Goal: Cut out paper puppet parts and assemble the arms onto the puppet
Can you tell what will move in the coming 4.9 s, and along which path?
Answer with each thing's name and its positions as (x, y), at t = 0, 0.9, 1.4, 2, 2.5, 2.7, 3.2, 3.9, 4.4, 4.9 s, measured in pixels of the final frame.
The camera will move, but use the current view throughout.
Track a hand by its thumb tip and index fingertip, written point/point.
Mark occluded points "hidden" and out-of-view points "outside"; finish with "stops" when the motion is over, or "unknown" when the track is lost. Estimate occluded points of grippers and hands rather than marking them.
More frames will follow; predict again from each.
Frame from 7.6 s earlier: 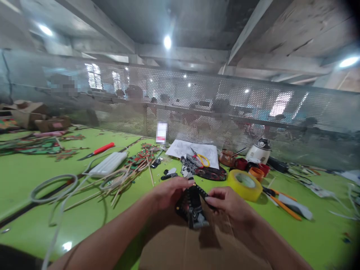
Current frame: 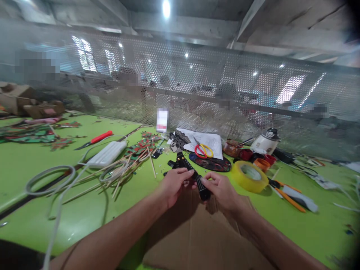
black paper puppet body with head: (182, 163) (171, 154) (155, 144) (155, 144) (156, 143) (154, 141) (166, 148) (157, 146) (171, 150) (176, 155)
black paper puppet arm piece: (202, 188) (185, 169) (174, 157) (178, 160) (176, 159) (173, 158) (179, 168) (169, 155) (183, 163) (189, 169)
black puppet arm piece with white cuff: (166, 174) (166, 174) (166, 174) (166, 174) (170, 173) (173, 170) (175, 170) (179, 170) stops
left hand: (197, 172)/(195, 176) (185, 164)/(182, 164) (173, 151)/(167, 152) (175, 152)/(171, 152) (175, 151)/(171, 153) (172, 150)/(169, 152) (178, 158)/(178, 162) (172, 154)/(174, 157) (185, 160)/(185, 163) (195, 167)/(191, 172)
right hand: (200, 178)/(203, 184) (198, 173)/(201, 181) (181, 162)/(181, 161) (177, 170)/(178, 168) (173, 174)/(174, 172) (174, 174)/(176, 171) (182, 151)/(184, 148) (177, 154)/(177, 150) (192, 161)/(193, 162) (195, 174)/(195, 176)

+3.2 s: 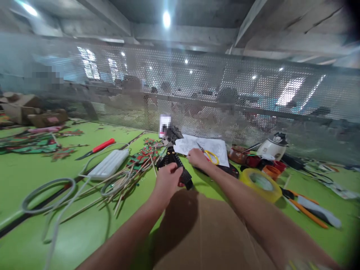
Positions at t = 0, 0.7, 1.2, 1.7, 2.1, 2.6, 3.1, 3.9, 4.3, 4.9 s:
black paper puppet body with head: (171, 157) (162, 155) (176, 160) (183, 166) (179, 164) (158, 153) (159, 153) (185, 166) (187, 167) (189, 167)
black paper puppet arm piece: (186, 179) (175, 165) (190, 173) (197, 181) (193, 176) (173, 161) (174, 160) (201, 183) (203, 184) (201, 195)
left hand: (185, 168)/(184, 172) (178, 163)/(179, 167) (193, 170)/(192, 174) (204, 178)/(200, 184) (196, 173)/(192, 177) (174, 160)/(173, 162) (174, 160)/(173, 162) (200, 178)/(198, 181) (204, 179)/(199, 181) (206, 184)/(202, 188)
right hand: (187, 158)/(188, 154) (181, 162)/(181, 157) (199, 171)/(200, 172) (203, 186)/(204, 188) (205, 184)/(206, 187) (186, 173)/(189, 173) (188, 186)/(195, 190) (203, 191)/(210, 200) (203, 193)/(207, 203) (210, 189)/(209, 182)

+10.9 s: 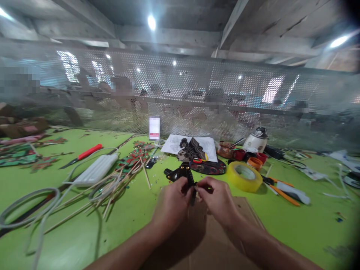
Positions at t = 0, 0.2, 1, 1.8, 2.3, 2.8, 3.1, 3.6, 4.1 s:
black paper puppet body with head: (184, 172) (184, 172) (183, 166) (179, 169) (179, 171) (178, 172) (176, 173) (179, 173) (174, 176)

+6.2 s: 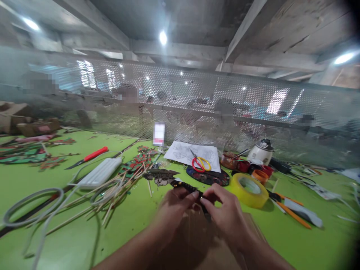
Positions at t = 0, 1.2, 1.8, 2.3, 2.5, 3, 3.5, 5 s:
black paper puppet body with head: (179, 184) (183, 183) (184, 178) (187, 178) (186, 178) (185, 179) (190, 180) (189, 177)
black paper puppet arm piece: (202, 205) (200, 219) (197, 213) (198, 213) (198, 212) (198, 213) stops
left hand: (200, 194)/(200, 201) (202, 204)/(200, 204) (199, 198)/(194, 202) (201, 199)/(196, 201) (202, 201)/(196, 201) stops
right hand: (203, 198)/(204, 200) (198, 203)/(201, 208) (200, 199)/(201, 203) (198, 202)/(195, 202) (198, 204)/(196, 204) (197, 203)/(194, 203) (199, 205)/(197, 202) (202, 203)/(199, 201)

